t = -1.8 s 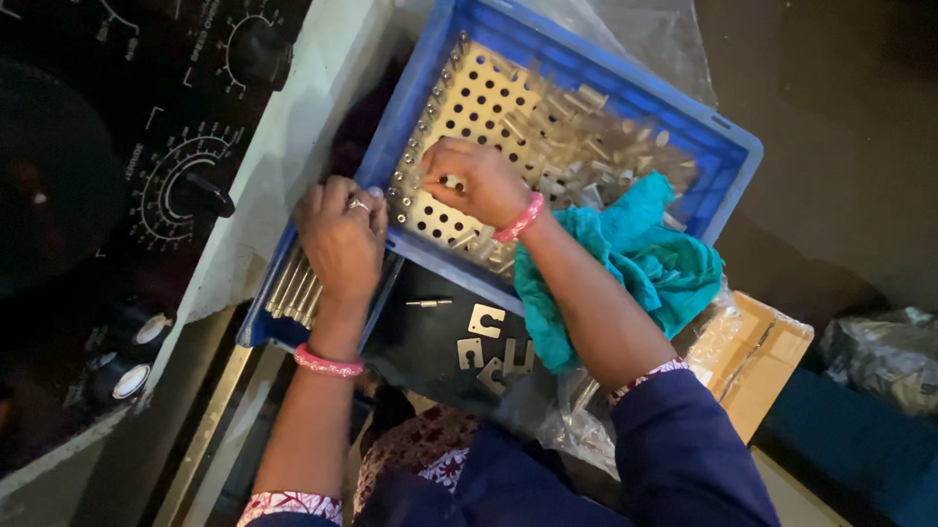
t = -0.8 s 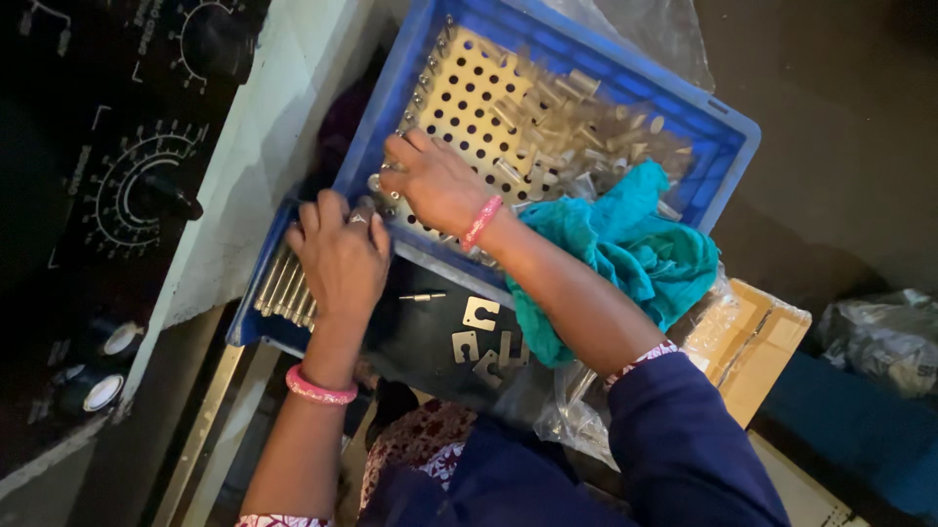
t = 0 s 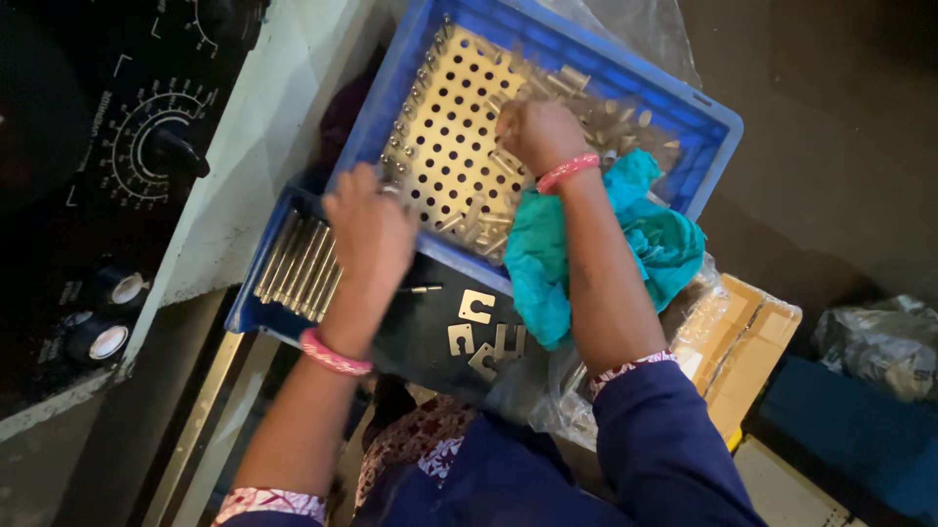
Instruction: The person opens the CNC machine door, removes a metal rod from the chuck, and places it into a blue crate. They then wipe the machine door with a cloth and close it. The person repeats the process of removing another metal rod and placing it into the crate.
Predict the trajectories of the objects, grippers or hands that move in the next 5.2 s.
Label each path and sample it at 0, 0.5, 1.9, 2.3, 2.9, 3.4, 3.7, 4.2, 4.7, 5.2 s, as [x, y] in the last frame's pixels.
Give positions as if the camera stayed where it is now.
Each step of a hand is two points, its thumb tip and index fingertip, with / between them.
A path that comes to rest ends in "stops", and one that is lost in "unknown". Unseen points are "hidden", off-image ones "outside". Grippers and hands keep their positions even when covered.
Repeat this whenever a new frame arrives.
small translucent flanged sleeve: hidden hidden hidden [456, 116] [415, 106] [403, 108] stops
small translucent flanged sleeve: hidden hidden hidden hidden hidden hidden hidden [428, 90] [406, 97] [413, 99]
left hand: [408, 207]/[393, 199] [473, 190]/[472, 182] [423, 198]/[421, 201] [432, 183]/[433, 177] [399, 131]/[396, 129] [400, 149]/[395, 152] [402, 146]/[396, 142] [409, 166]/[403, 135] [408, 174]/[398, 114] [411, 169]/[407, 125]
right hand: [507, 137]/[506, 132] [468, 150]/[479, 147] [493, 139]/[478, 126] [461, 126]/[447, 105] [418, 124]/[424, 109] [439, 122]/[412, 106] [507, 124]/[504, 111] [434, 114]/[430, 93] [422, 115]/[411, 104] [491, 77]/[485, 61]

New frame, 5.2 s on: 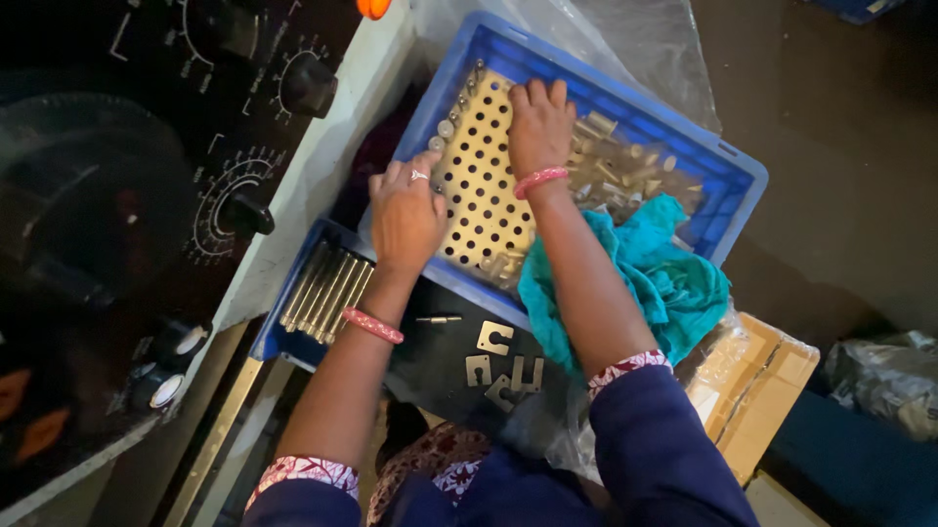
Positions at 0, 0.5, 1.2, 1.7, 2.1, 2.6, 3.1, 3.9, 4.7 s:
small translucent flanged sleeve: hidden [482, 101] [450, 116] stops
left hand: [438, 195]/[436, 153] [433, 193]/[433, 159] [431, 195]/[435, 164] [433, 192]/[437, 168] [435, 194]/[439, 169] [436, 196]/[439, 173] [433, 195]/[435, 175] [433, 195]/[439, 177] [426, 191]/[430, 180]
right hand: [518, 108]/[513, 93] [484, 119]/[480, 104] [472, 130]/[460, 117] [524, 111]/[523, 100] [470, 114]/[473, 100] [472, 117]/[463, 94] [551, 113]/[548, 96] [487, 100]/[484, 81] [526, 122]/[521, 103]

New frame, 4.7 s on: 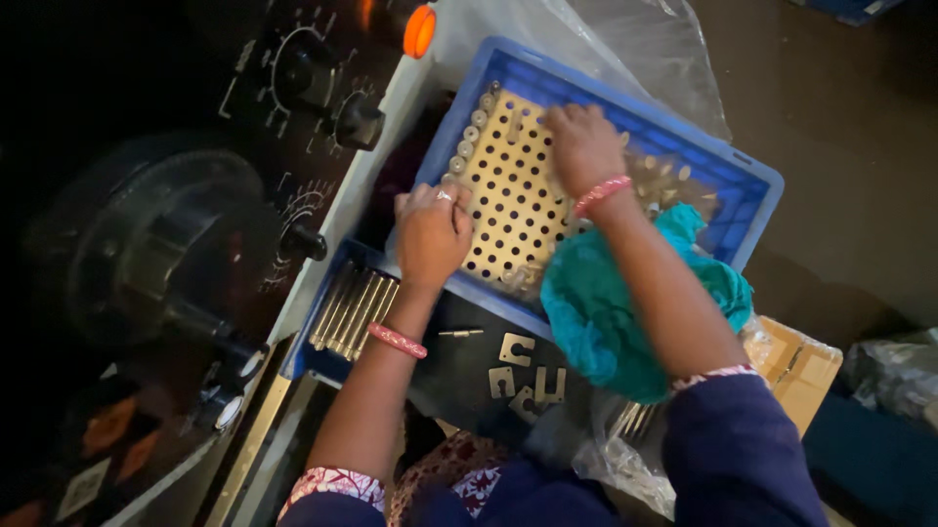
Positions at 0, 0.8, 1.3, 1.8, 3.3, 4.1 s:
small translucent flanged sleeve: hidden [506, 82] [498, 64] [494, 63] [499, 99] [499, 99]
left hand: [458, 209]/[462, 199] [457, 208]/[461, 196] [457, 208]/[461, 195] [455, 208]/[460, 196] [420, 218]/[420, 186] [430, 208]/[425, 186]
right hand: [553, 141]/[548, 122] [503, 92]/[507, 70] [515, 88]/[500, 66] [492, 74]/[499, 67] [472, 211]/[456, 162] [541, 319]/[558, 271]

